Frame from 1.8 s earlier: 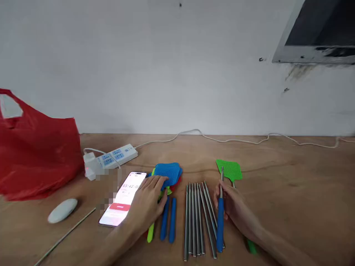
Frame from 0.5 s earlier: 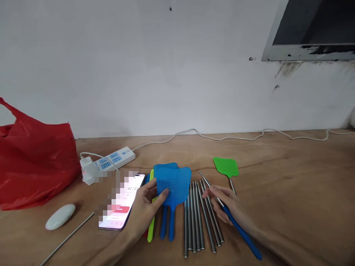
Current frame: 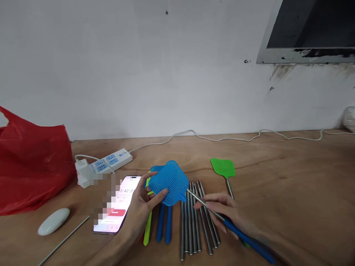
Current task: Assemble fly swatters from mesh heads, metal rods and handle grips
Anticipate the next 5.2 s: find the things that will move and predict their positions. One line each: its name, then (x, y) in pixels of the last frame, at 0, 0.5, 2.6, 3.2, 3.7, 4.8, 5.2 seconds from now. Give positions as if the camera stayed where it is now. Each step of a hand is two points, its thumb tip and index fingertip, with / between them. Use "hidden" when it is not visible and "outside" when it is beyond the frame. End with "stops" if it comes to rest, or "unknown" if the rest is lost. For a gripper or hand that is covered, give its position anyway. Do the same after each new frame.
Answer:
metal rod with blue handle grip: (227, 223) (226, 224) (229, 211) (197, 205) (191, 200) (183, 210) (187, 205)
blue mesh swatter head: (169, 183) (166, 182) (190, 160) (235, 168) (239, 175) (230, 176) (241, 170)
left hand: (167, 186)/(156, 172) (164, 184)/(154, 175) (165, 225)/(165, 228) (180, 206)/(176, 221) (175, 217)/(169, 229) (184, 214)/(190, 205) (183, 209)/(189, 201)
right hand: (204, 199)/(193, 206) (202, 206)/(193, 213) (208, 183)/(202, 191) (217, 178)/(211, 190) (221, 175)/(207, 183) (219, 179)/(210, 190) (230, 171)/(225, 180)

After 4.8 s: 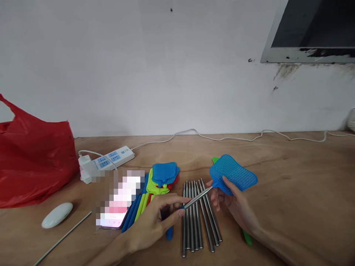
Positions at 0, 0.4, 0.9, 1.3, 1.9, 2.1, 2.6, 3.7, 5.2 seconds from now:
metal rod with blue handle grip: (185, 207) (188, 202) (186, 197) (180, 204) (199, 204) (235, 210) (226, 213) (243, 211) hidden
blue mesh swatter head: (232, 174) (244, 169) (242, 169) (236, 180) (235, 161) (220, 152) (212, 168) (213, 167) (203, 169)
green fly swatter: (247, 236) (247, 236) (247, 236) (247, 236) (247, 236) (247, 236) (247, 236) (254, 226) (218, 168)
blue handle grip: (170, 232) (170, 232) (170, 232) (170, 232) (170, 232) (170, 232) (170, 232) (170, 232) (168, 220)
left hand: (186, 211)/(192, 202) (185, 206)/(191, 199) (179, 200)/(184, 198) (180, 202)/(181, 204) (183, 206)/(186, 202) (180, 204)/(183, 207) (180, 207)/(183, 213) (180, 209)/(183, 217) (174, 209)/(165, 218)
right hand: (222, 177)/(212, 188) (233, 169)/(228, 179) (230, 168)/(224, 178) (218, 182)/(205, 192) (220, 176)/(215, 182) (223, 168)/(222, 180) (217, 181)/(223, 184) (227, 185)/(226, 183) (211, 200)/(218, 205)

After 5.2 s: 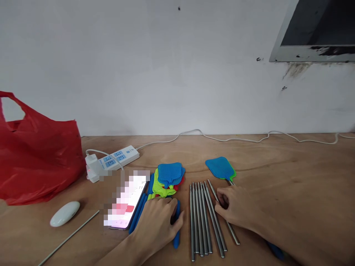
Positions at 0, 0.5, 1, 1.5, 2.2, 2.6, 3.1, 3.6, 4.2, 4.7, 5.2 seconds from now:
telescopic metal rod: (223, 211) (230, 196) (217, 189) (218, 206) (250, 173) (230, 166) (230, 170) (231, 171) (242, 164) (214, 179) (203, 203)
blue handle grip: (177, 222) (179, 211) (180, 213) (186, 221) (231, 192) (225, 193) (226, 196) (227, 197) (234, 198) (239, 203) (230, 215)
blue mesh swatter head: (170, 172) (170, 172) (170, 172) (170, 172) (170, 172) (171, 178) (171, 176) (169, 176) (178, 184) (168, 179) (166, 177)
left hand: (181, 210)/(172, 219) (183, 210)/(179, 215) (186, 213)/(179, 216) (193, 223)/(182, 226) (179, 198)/(176, 177) (173, 195)/(175, 186) (166, 190)/(171, 194) (166, 190)/(173, 182) (163, 192)/(167, 196) (168, 186)/(155, 161) (167, 180)/(157, 169)
right hand: (219, 202)/(226, 207) (224, 187)/(227, 191) (221, 184)/(214, 186) (211, 214)/(203, 210) (244, 177)/(237, 183) (224, 181)/(219, 186) (224, 185)/(222, 194) (224, 187)/(222, 196) (232, 183)/(224, 184) (219, 192)/(213, 182) (215, 215)/(206, 205)

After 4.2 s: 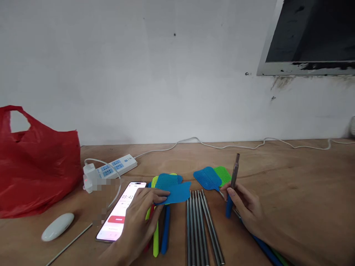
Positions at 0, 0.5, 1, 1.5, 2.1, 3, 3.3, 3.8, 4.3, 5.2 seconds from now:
telescopic metal rod: (235, 171) (209, 186) (200, 212) (199, 211) (199, 210) (201, 210) (201, 208) (202, 211) (211, 190) (210, 193)
blue handle grip: (229, 205) (234, 210) (226, 224) (225, 224) (225, 224) (225, 223) (229, 224) (236, 227) (243, 231) (182, 207)
blue mesh swatter head: (175, 193) (165, 187) (164, 186) (162, 186) (163, 185) (163, 185) (163, 184) (167, 189) (185, 163) (241, 180)
left hand: (160, 201)/(164, 205) (165, 194)/(152, 169) (163, 188)/(154, 177) (162, 187)/(152, 173) (164, 188)/(153, 176) (167, 190)/(154, 176) (168, 192)/(154, 178) (170, 195)/(157, 180) (165, 187)/(158, 170) (178, 211)/(178, 215)
right hand: (228, 190)/(221, 191) (216, 200)/(210, 190) (212, 224)/(203, 215) (211, 223)/(202, 214) (210, 222)/(200, 214) (210, 221)/(203, 213) (210, 218)/(201, 212) (209, 221)/(201, 217) (214, 202)/(210, 201) (229, 177)/(216, 181)

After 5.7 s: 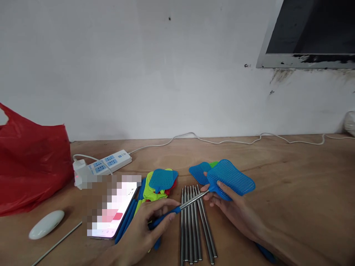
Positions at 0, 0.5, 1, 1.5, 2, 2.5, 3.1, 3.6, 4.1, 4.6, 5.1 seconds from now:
telescopic metal rod: (194, 199) (194, 203) (194, 203) (200, 197) (193, 206) (224, 197) (219, 194) (221, 192) (224, 190) hidden hidden
blue handle grip: (165, 218) (163, 220) (166, 219) (167, 215) (162, 224) (229, 241) (248, 241) (246, 237) (248, 239) (255, 253) (255, 253)
blue mesh swatter head: (230, 180) (231, 182) (229, 181) (244, 171) (232, 182) (219, 152) (199, 174) (202, 172) (210, 170) (204, 173) (204, 173)
left hand: (175, 214)/(179, 207) (177, 215)/(181, 210) (178, 217)/(183, 210) (174, 216)/(180, 208) (177, 220)/(183, 211) (171, 211)/(178, 200) (172, 220)/(183, 214) (173, 222)/(183, 221) (170, 216)/(180, 216) (163, 199)/(163, 183) (164, 199)/(158, 203)
right hand: (216, 181)/(207, 180) (215, 186)/(204, 173) (216, 182)/(206, 179) (231, 170)/(226, 170) (216, 189)/(205, 182) (220, 179)/(215, 179) (216, 191)/(213, 189) (217, 187)/(222, 180) (223, 186)/(221, 181) (215, 197)/(211, 198) (210, 215)/(211, 218)

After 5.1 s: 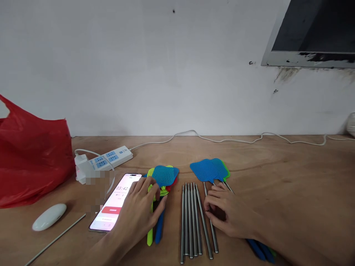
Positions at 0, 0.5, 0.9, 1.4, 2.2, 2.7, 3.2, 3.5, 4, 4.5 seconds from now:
telescopic metal rod: (211, 217) (215, 217) (219, 218) (214, 185) (212, 189) (208, 196) (194, 189) (196, 194) (197, 195) (191, 190)
blue handle grip: (160, 227) (162, 219) (171, 216) (174, 216) (170, 213) (170, 214) (166, 209) (167, 211) (167, 213) (163, 207)
left hand: (165, 195)/(159, 199) (170, 209)/(158, 218) (176, 214)/(169, 221) (177, 218)/(173, 218) (176, 214)/(173, 213) (178, 215)/(174, 217) (174, 207)/(180, 200) (174, 209)/(180, 202) (175, 213)/(183, 206) (172, 205)/(177, 200)
right hand: (210, 211)/(211, 214) (214, 203)/(208, 197) (212, 198)/(207, 194) (220, 176)/(216, 171) (223, 177)/(216, 183) (213, 194)/(204, 195) (210, 190)/(203, 185) (215, 192)/(202, 182) (214, 195)/(202, 184) (216, 191)/(203, 184)

